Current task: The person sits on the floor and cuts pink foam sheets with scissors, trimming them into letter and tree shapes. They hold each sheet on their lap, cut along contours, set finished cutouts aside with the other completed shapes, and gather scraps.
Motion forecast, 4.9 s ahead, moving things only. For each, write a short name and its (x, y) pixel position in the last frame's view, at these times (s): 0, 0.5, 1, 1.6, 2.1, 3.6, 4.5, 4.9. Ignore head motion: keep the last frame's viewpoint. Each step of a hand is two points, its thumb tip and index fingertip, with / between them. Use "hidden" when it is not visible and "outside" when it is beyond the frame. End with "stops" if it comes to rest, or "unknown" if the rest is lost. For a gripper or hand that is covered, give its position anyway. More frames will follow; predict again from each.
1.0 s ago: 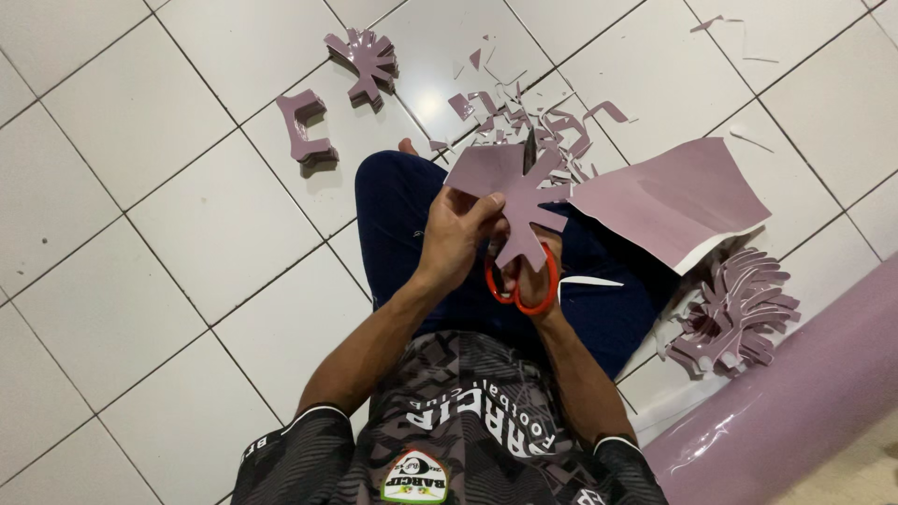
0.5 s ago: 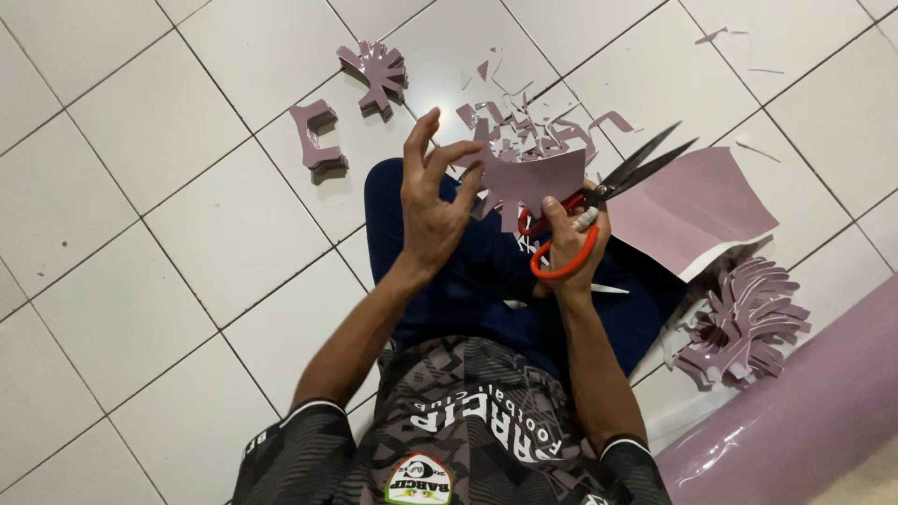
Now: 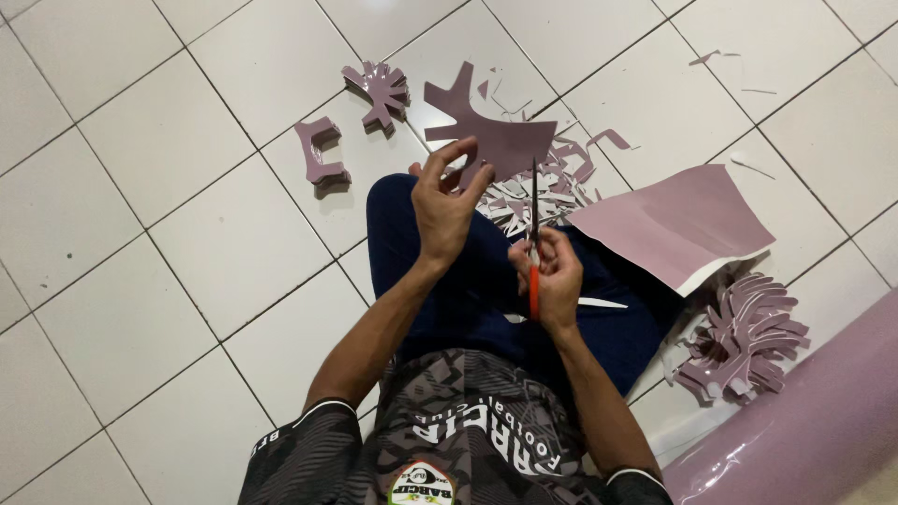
red-handled scissors: (535, 245) (525, 245) (525, 246) (535, 245) (538, 241) (544, 256) (522, 263) (515, 254)
pink branching tree cutout: (484, 135) (499, 143) (498, 151) (510, 183) (509, 198) (491, 231) (471, 131) (466, 122)
left hand: (491, 172)/(473, 140) (502, 186)/(487, 145) (498, 176)/(441, 110) (494, 195)/(464, 132) (486, 211)/(482, 193) (488, 214)/(511, 197) (480, 165)/(459, 129) (478, 162)/(453, 119)
right hand: (518, 248)/(524, 233) (512, 247)/(500, 236) (510, 250)/(509, 265) (521, 252)/(502, 254) (531, 250)/(515, 258) (531, 260)/(529, 275) (516, 265)/(502, 263) (503, 259)/(495, 247)

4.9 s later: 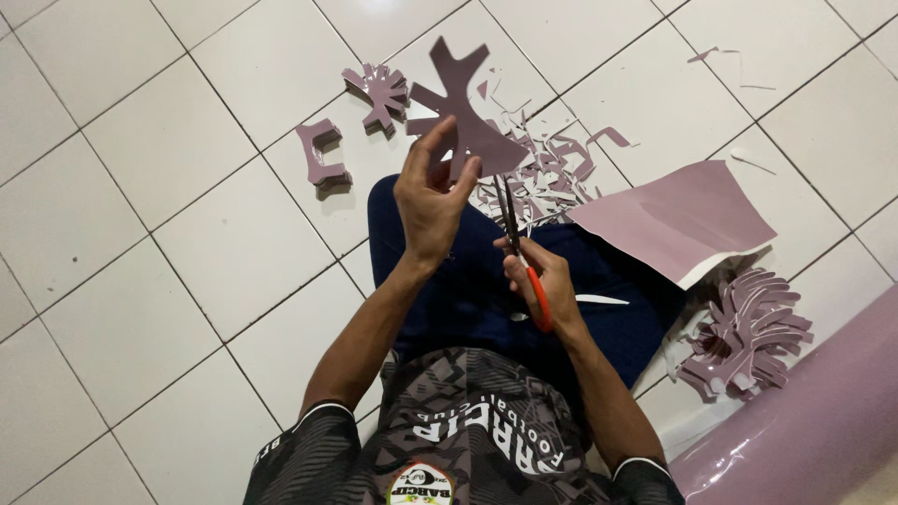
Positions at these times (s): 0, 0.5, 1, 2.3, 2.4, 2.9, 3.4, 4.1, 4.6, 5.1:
red-handled scissors: (516, 252) (520, 242) (523, 245) (533, 239) (536, 239) (537, 244) (534, 248) (484, 275) (491, 283) (487, 277)
pink branching tree cutout: (466, 121) (487, 136) (484, 151) (505, 213) (521, 219) (527, 223) (527, 223) (379, 99) (388, 109) (387, 104)
left hand: (478, 161)/(453, 118) (498, 185)/(475, 137) (481, 168)/(428, 103) (485, 220)/(486, 205) (489, 218)/(505, 213) (516, 196)/(513, 160) (511, 199)/(509, 163) (358, 78)/(351, 72) (390, 125)/(378, 104) (386, 120)/(372, 90)
right hand: (504, 257)/(497, 245) (507, 245)/(497, 244) (511, 256)/(506, 264) (538, 245)/(515, 254) (536, 244)/(517, 253) (525, 247)/(515, 270) (525, 247)/(512, 274) (473, 275)/(471, 290) (482, 284)/(478, 300) (477, 276)/(473, 292)

